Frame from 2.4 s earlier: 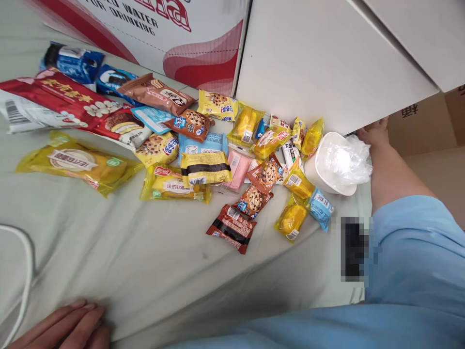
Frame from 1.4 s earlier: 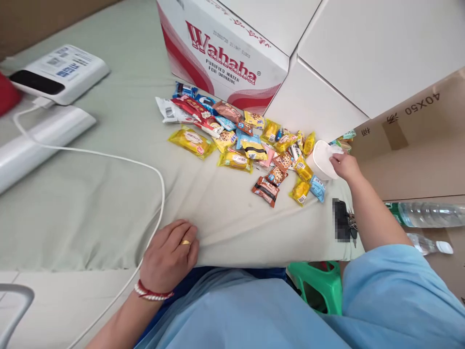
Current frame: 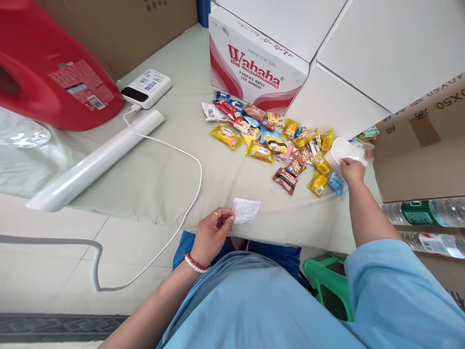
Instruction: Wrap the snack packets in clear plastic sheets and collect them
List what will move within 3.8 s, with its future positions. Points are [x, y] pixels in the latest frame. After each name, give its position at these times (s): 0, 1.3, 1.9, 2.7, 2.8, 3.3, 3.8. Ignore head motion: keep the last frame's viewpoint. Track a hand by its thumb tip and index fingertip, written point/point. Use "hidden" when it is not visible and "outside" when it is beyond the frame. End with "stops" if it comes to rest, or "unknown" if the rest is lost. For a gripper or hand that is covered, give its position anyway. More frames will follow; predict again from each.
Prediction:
clear plastic sheet: [246, 210] [261, 210] [260, 222] [257, 217] [258, 215] [265, 220] [267, 221]
left hand: [236, 217]/[233, 216] [252, 227]/[260, 224] [252, 217]/[248, 221] [248, 207]/[241, 212] [245, 206]/[237, 209] [255, 220]/[256, 223] [267, 238]/[271, 234]

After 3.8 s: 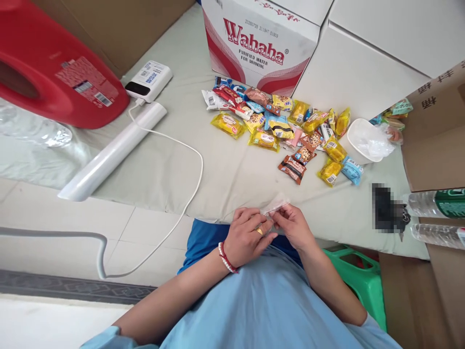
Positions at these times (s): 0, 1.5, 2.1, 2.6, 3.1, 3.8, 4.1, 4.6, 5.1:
clear plastic sheet: [272, 211] [258, 208] [265, 203] [268, 200] [260, 203] [256, 207] [252, 209] [250, 200] [260, 197]
left hand: [269, 229]/[274, 225] [230, 189]/[230, 197] [220, 180]/[218, 183] [229, 188]/[219, 178] [223, 191]/[216, 186] [240, 213]/[231, 218] [223, 204]/[218, 207] [201, 177]/[193, 178] [246, 208]/[257, 199]
right hand: [267, 212]/[270, 216] [289, 193]/[288, 192] [318, 198]/[317, 194] [247, 216]/[244, 210] [254, 212]/[251, 215] [259, 210]/[261, 212] [278, 200]/[278, 201] [295, 200]/[297, 202] [295, 196]/[296, 198]

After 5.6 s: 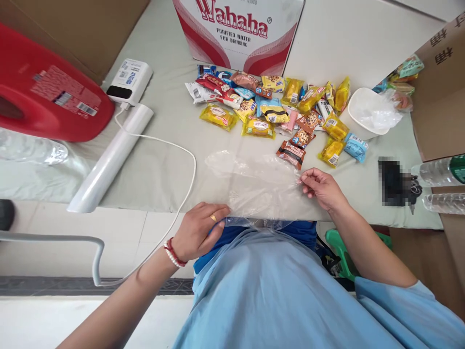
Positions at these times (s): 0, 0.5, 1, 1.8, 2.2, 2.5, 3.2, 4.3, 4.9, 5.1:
brown cookie packet: [291, 154] [291, 154] [291, 154] [291, 154] [294, 153] [285, 163] [261, 189] stops
brown cookie packet: [302, 139] [302, 139] [302, 139] [302, 139] [302, 139] [302, 139] [302, 139] [309, 138] [261, 183] [257, 185]
left hand: [222, 219]/[234, 216] [247, 198]/[247, 179] [241, 203]/[243, 179] [236, 217]/[241, 183] [239, 216]/[241, 181] [237, 200]/[240, 177] [240, 203]/[240, 175] [239, 199]/[239, 174] stops
right hand: [299, 177]/[303, 179] [310, 180]/[313, 182] [297, 212]/[286, 202] [315, 162]/[307, 157] [299, 163]/[292, 147] unknown

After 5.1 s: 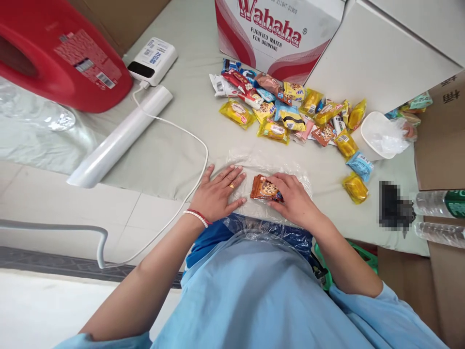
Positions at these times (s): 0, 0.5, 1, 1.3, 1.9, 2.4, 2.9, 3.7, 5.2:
clear plastic sheet: [267, 194] [267, 194] [267, 194] [268, 194] [266, 181] [267, 178] [264, 181] [265, 190] [265, 187]
brown cookie packet: [262, 191] [262, 191] [262, 191] [262, 191] [262, 191] [272, 191] [272, 192] [265, 192] [264, 189]
left hand: [245, 199]/[249, 174] [245, 199]/[248, 174] [215, 218]/[239, 209] [223, 221]/[234, 224] [224, 173]/[222, 171] [271, 194]/[276, 186] [273, 193]/[275, 186] [241, 184]/[238, 184] [261, 192]/[254, 188]
right hand: [269, 200]/[264, 179] [273, 198]/[265, 179] [306, 241]/[302, 215] [302, 230]/[294, 228] [304, 187]/[304, 194] [280, 162]/[280, 153] [282, 178]/[274, 178] [272, 212]/[263, 202] [273, 189]/[266, 188]

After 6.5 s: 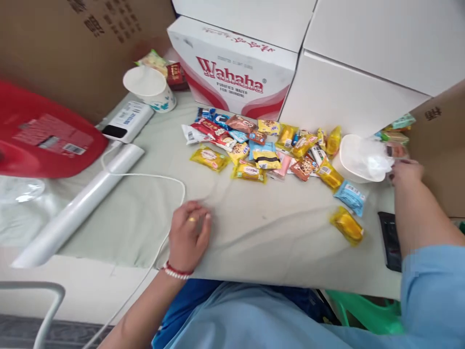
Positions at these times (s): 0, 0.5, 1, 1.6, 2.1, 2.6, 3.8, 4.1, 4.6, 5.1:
white paper cup: [150, 89] [147, 85] [221, 127] [249, 193] [403, 125] stops
crumpled wad of plastic sheets: [145, 80] [141, 77] [213, 125] [240, 202] [396, 134] [361, 154] [371, 157] stops
pink translucent bowl: [164, 70] [164, 70] [164, 70] [164, 70] [164, 70] [164, 70] [164, 70] [164, 70] [162, 63] [136, 85]
green and yellow snack packet: [153, 62] [153, 62] [153, 62] [153, 62] [153, 62] [153, 62] [153, 62] [153, 62] [147, 63] [103, 86]
small red snack packet: [175, 74] [175, 74] [175, 74] [175, 74] [175, 74] [175, 74] [175, 74] [175, 74] [172, 71] [139, 86]
left hand: [208, 217]/[211, 213] [170, 92]/[159, 93] [216, 155]/[222, 157] [228, 216]/[231, 199] [229, 214]/[236, 198] [218, 229]/[218, 212] [202, 198]/[205, 194] [182, 118]/[187, 122] [186, 95]/[172, 84] [158, 109]/[160, 104]

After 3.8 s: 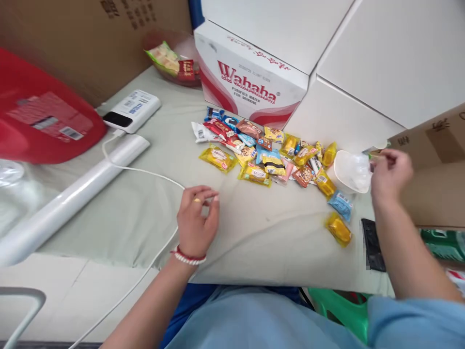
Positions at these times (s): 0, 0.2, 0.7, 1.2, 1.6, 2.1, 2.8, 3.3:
pink translucent bowl: [174, 58] [174, 58] [177, 61] [159, 81] [269, 109] [329, 144] [457, 181] [393, 195]
green and yellow snack packet: [163, 58] [163, 58] [160, 58] [122, 77] hidden hidden hidden hidden
small red snack packet: [187, 70] [187, 70] [185, 71] [162, 83] hidden hidden hidden hidden
left hand: [216, 197]/[217, 193] [200, 119]/[205, 123] [196, 94]/[184, 83] [177, 107]/[179, 102] [239, 130]/[235, 138] [270, 171]/[279, 175] [284, 228]/[286, 232] [332, 178]/[338, 177]

